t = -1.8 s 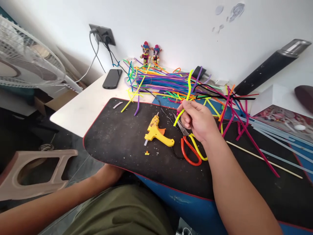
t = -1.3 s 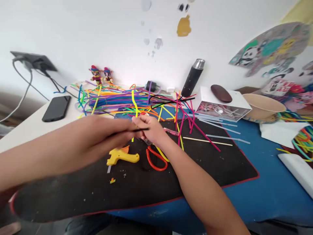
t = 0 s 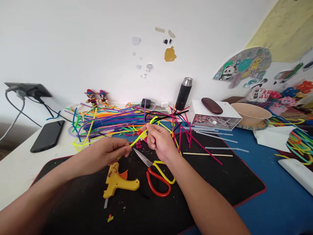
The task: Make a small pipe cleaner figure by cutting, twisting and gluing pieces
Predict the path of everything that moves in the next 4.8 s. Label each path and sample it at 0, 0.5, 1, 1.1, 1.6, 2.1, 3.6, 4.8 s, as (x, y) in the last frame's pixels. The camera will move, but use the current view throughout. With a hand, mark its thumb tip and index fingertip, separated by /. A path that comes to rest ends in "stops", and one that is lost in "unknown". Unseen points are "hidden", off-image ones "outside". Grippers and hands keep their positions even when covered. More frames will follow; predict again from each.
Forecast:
neon yellow pipe cleaner: (141, 134) (135, 136) (140, 122) (141, 124) (133, 146) (134, 119) (122, 118) (120, 120)
left hand: (132, 150)/(123, 158) (123, 150)/(112, 159) (121, 120)/(114, 132) (111, 107)/(122, 120) (151, 136)/(145, 144) (118, 109)/(125, 123) (143, 125)/(139, 130) (140, 124)/(131, 131)
right hand: (145, 123)/(141, 131) (151, 118)/(147, 127) (159, 115)/(155, 122) (161, 114)/(157, 120) (149, 120)/(145, 127) (149, 120)/(155, 134) (144, 123)/(144, 134) (140, 129)/(140, 131)

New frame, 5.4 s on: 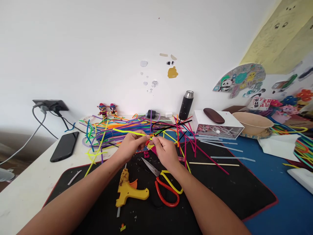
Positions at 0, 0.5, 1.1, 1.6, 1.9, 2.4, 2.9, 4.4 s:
neon yellow pipe cleaner: (134, 133) (137, 137) (137, 129) (138, 129) (139, 129) (141, 133) stops
left hand: (152, 137)/(146, 143) (152, 136)/(147, 150) (142, 128)/(139, 138) (140, 126)/(140, 130) (144, 130)/(142, 135) (147, 132)/(145, 138) (143, 129)/(144, 131) (136, 124)/(137, 127)
right hand: (154, 137)/(150, 146) (156, 134)/(153, 144) (155, 135)/(152, 144) (151, 139)/(149, 148) (147, 142)/(147, 147) (154, 136)/(151, 143) stops

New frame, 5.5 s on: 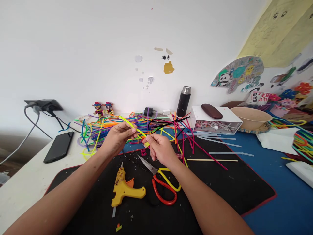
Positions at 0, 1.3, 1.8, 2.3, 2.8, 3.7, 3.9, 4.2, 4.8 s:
neon yellow pipe cleaner: (134, 127) (134, 125) (127, 122) (127, 122) (129, 122) (129, 121) stops
left hand: (138, 130)/(135, 130) (147, 138)/(145, 137) (140, 130)/(138, 132) (141, 133)/(139, 134) (140, 134)/(137, 137) (141, 132)/(136, 134) stops
right hand: (146, 135)/(143, 143) (145, 136)/(142, 144) (147, 133)/(142, 143) (144, 137)/(145, 147) (141, 142)/(142, 150) (145, 138)/(145, 142) stops

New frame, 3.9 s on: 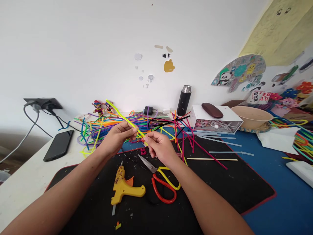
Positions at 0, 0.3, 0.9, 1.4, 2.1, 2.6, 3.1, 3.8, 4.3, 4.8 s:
neon yellow pipe cleaner: (126, 119) (126, 119) (126, 120) (125, 121) (116, 144) (130, 137) (133, 141) (106, 161) (106, 162) (100, 162)
left hand: (140, 131)/(135, 132) (138, 130)/(135, 132) (140, 130)/(136, 133) (140, 130)/(138, 132) (131, 141)/(137, 137) (132, 137)/(131, 137) (134, 145)/(133, 146) (135, 142)/(136, 146) (135, 144)/(135, 146) (132, 147)/(133, 151)
right hand: (144, 137)/(144, 141) (145, 136)/(145, 140) (144, 135)/(145, 139) (146, 133)/(148, 139) (142, 139)/(143, 142) (144, 136)/(146, 142) (145, 136)/(147, 142) (144, 138)/(146, 143) (143, 138)/(144, 142) (142, 142)/(141, 147)

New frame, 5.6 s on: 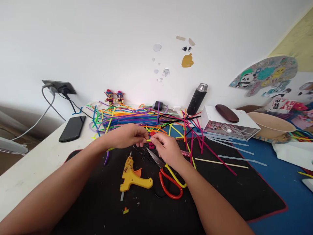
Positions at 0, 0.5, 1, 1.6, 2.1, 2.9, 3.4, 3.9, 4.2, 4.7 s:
neon yellow pipe cleaner: (146, 140) (146, 139) (127, 141) (129, 139) (133, 130) (130, 132) (132, 133) (131, 127) (137, 127) (138, 131)
pink lighter: (185, 153) (185, 153) (185, 153) hidden hidden (178, 150) (166, 143) (147, 132) (157, 129) (151, 135)
left hand: (145, 141)/(146, 144) (144, 141)/(145, 142) (144, 138)/(142, 140) (144, 134)/(141, 136) (145, 123)/(141, 127) (144, 125)/(141, 127) (146, 128)/(143, 128) (145, 120)/(141, 123) (149, 119)/(145, 124) (151, 122)/(148, 127)
right hand: (152, 138)/(150, 143) (154, 136)/(152, 141) (157, 131)/(156, 137) (158, 131)/(157, 136) (165, 124)/(164, 132) (178, 152)/(180, 152) (163, 146)/(170, 148) (144, 123)/(147, 129) (151, 124)/(153, 130) (149, 127)/(149, 131)

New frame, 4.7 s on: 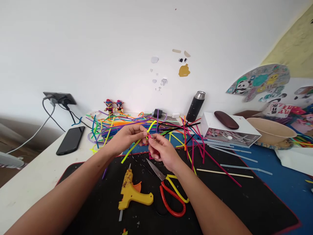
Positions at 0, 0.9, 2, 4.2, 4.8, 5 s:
neon yellow pipe cleaner: (137, 142) (139, 144) (138, 150) (132, 147) (129, 153) (130, 152)
left hand: (150, 133)/(147, 137) (152, 136)/(150, 140) (150, 144)/(152, 145) (147, 142)/(145, 138) (147, 147)/(142, 141) (147, 146)/(142, 142)
right hand: (148, 138)/(149, 142) (151, 135)/(150, 146) (148, 140)/(149, 152) (149, 139)/(156, 149) stops

